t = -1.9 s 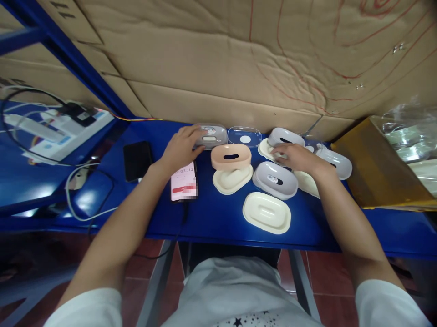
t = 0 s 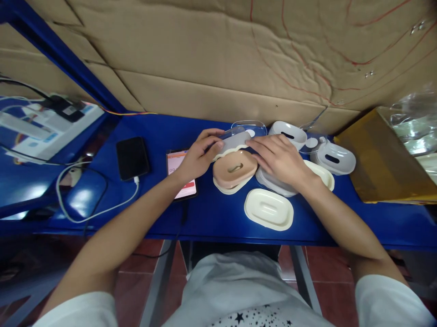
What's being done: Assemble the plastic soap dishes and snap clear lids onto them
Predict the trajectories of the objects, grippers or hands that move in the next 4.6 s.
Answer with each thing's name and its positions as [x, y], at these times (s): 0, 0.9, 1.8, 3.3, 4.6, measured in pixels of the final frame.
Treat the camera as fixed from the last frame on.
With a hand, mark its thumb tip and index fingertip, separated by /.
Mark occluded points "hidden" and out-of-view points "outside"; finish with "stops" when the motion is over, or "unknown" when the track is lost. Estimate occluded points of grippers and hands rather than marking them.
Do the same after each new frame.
peach slotted soap dish tray: [235, 168] [238, 175] [232, 171] [232, 171] [228, 203]
grey slotted soap dish tray: [232, 143] [214, 140] stops
grey slotted soap dish tray: [274, 183] [274, 183] [283, 176] [282, 157] [282, 157]
cream soap dish base: [231, 186] [231, 186] [231, 186] [244, 212] hidden
cream soap dish base: [269, 210] [262, 207] [257, 214] [297, 194] [290, 198]
left hand: [225, 142]/[224, 148] [239, 173]/[243, 171] [256, 235]/[259, 216] [236, 231]/[240, 230] [225, 221]/[222, 205]
right hand: [254, 157]/[243, 144] [262, 219]/[247, 207] [288, 195]/[286, 182] [297, 213]/[290, 202] [248, 219]/[232, 218]

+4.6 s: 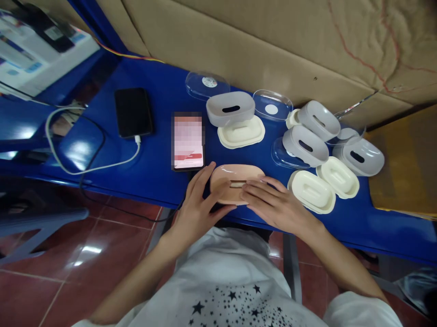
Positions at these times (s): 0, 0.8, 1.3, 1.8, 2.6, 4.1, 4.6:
peach slotted soap dish tray: [237, 183] [248, 186] [253, 199] [247, 186] [248, 188] [269, 159] [269, 159]
grey slotted soap dish tray: [360, 156] [360, 156] [360, 156] [360, 156] [360, 156] [357, 159] [310, 203]
cream soap dish base: [312, 192] [312, 192] [312, 192] [312, 192] [312, 192] [282, 209] [272, 207]
clear lid with sticker: [285, 154] [286, 152] [274, 159] [250, 182] [248, 187] [271, 158] [271, 158]
left hand: [230, 201]/[230, 184] [237, 205]/[241, 180] [238, 216]/[245, 186] [239, 208]/[237, 168] [241, 209]/[238, 171] [259, 219]/[264, 219] [256, 222]/[262, 204]
right hand: [254, 202]/[238, 199] [299, 163]/[292, 155] [276, 177]/[276, 152] [268, 200]/[256, 189] [263, 208]/[252, 194] [342, 169]/[349, 158] [300, 223]/[306, 203]

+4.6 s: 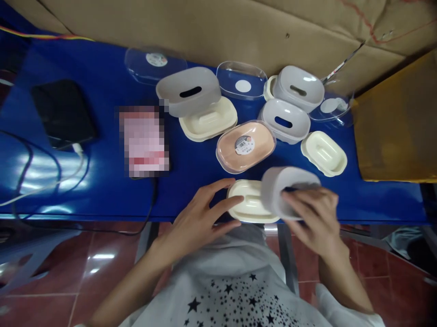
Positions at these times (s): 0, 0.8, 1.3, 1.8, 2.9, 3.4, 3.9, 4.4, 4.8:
peach slotted soap dish tray: [246, 147] [246, 147] [246, 147] [246, 147] [246, 147] [246, 147] [246, 147] [251, 143] [270, 120]
grey slotted soap dish tray: [290, 193] [254, 207] [256, 205] [251, 209] [251, 215] [243, 208] [240, 208] [211, 198] [243, 158]
cream soap dish base: [324, 153] [324, 153] [324, 153] [324, 153] [324, 153] [324, 153] [324, 153] [324, 153] [345, 167]
clear lid with sticker: [245, 145] [245, 145] [245, 145] [245, 145] [245, 145] [245, 145] [245, 145] [252, 140] [270, 112]
clear lid with sticker: [331, 105] [331, 105] [330, 103] [278, 202] [257, 213] [248, 204] [245, 203] [213, 194] [245, 154]
left hand: [238, 220]/[241, 201] [237, 219]/[244, 198] [239, 219]/[246, 197] [239, 225]/[238, 178] [238, 225]/[247, 188] [240, 223]/[238, 177] [239, 223]/[245, 184] [206, 213]/[192, 184] [238, 175]/[226, 146]
right hand: [285, 212]/[286, 193] [330, 161]/[337, 139] [336, 110]/[336, 112] [294, 208]/[296, 216] [266, 231]/[253, 224] [264, 223]/[247, 213] [258, 234]/[242, 212] [258, 173]/[252, 146] [329, 177]/[339, 161]

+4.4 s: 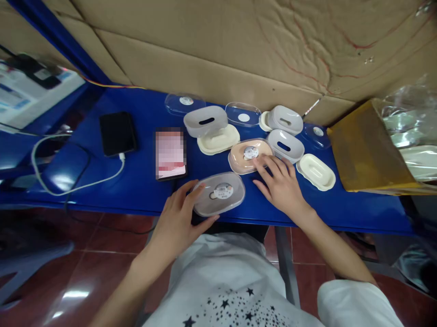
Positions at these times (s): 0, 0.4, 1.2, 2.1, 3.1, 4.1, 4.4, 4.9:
peach slotted soap dish tray: [250, 156] [262, 139] stops
grey slotted soap dish tray: [206, 121] [206, 121] [206, 121] [206, 121] [213, 177] [221, 132] stops
grey slotted soap dish tray: [285, 146] [285, 146] [300, 161] [249, 197] [253, 196] [272, 193] [259, 197] [255, 200]
grey slotted soap dish tray: [219, 194] [244, 166] [240, 163] stops
cream soap dish base: [316, 172] [325, 177] [257, 193] hidden hidden hidden hidden hidden
clear lid with sticker: [251, 153] [263, 134] stops
clear lid with sticker: [221, 193] [246, 163] [242, 160] stops
clear lid with sticker: [317, 134] [317, 134] [317, 134] [317, 134] [317, 134] [317, 133] [310, 156] [261, 198]
left hand: [213, 211]/[205, 184] [240, 181]/[232, 157] [245, 208]/[246, 202] [206, 165]/[218, 152] [203, 202]/[210, 192] [260, 220]/[268, 203] [247, 218]/[248, 212] [244, 216]/[244, 183]
right hand: [256, 180]/[251, 157] [315, 185]/[321, 172] [302, 178]/[301, 168] [259, 219]/[254, 203] [264, 215]/[260, 202] [305, 157]/[316, 140] [301, 171]/[316, 152] [269, 226]/[267, 202]

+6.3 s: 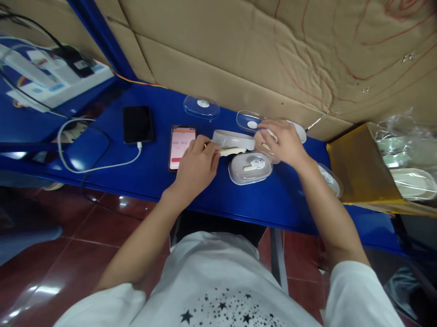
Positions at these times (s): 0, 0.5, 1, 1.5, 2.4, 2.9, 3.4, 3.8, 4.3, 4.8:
grey slotted soap dish tray: [234, 140] [230, 137] [227, 144] [241, 208] [263, 204] [244, 203] [248, 207] [257, 211] [258, 210] [262, 212]
cream soap dish base: [231, 151] [220, 155] [217, 158] [209, 205] hidden hidden hidden hidden hidden hidden
clear lid with sticker: [251, 122] [245, 118] [248, 122] [248, 122] [248, 122] [247, 121] [271, 162] [291, 194] [272, 213] [263, 211]
left hand: [217, 154]/[219, 152] [208, 163]/[211, 162] [213, 162]/[218, 160] [204, 231]/[213, 229] [246, 215]/[252, 207] [232, 221]/[231, 210] [235, 222]/[237, 196] [246, 225]/[253, 197] [246, 223]/[252, 185] [245, 224]/[253, 190]
right hand: [261, 131]/[255, 129] [241, 126]/[240, 125] [232, 159]/[219, 146] [257, 236]/[236, 222] [268, 225]/[258, 214] [250, 132]/[245, 125] unknown

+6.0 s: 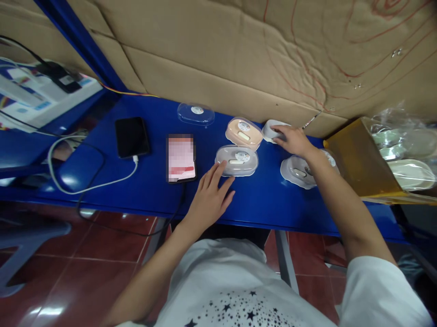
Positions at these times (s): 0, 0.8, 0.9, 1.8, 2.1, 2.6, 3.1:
grey slotted soap dish tray: [276, 132] [249, 205] [249, 205] [246, 197] [248, 195] [248, 194] [280, 185]
clear lid with sticker: [196, 114] [196, 114] [196, 114] [203, 116] [247, 190] [247, 193] [280, 184]
left hand: [231, 190]/[233, 178] [246, 233]/[234, 189] [240, 227]/[232, 191] [205, 121]/[191, 104] [235, 203]/[234, 166] [240, 214]/[243, 182] [232, 185]/[233, 166]
right hand: [274, 139]/[271, 128] [256, 224]/[241, 218] [252, 224]/[237, 218] [254, 223]/[253, 205] [265, 219]/[279, 197] [256, 210]/[256, 189] [278, 203]/[292, 183]

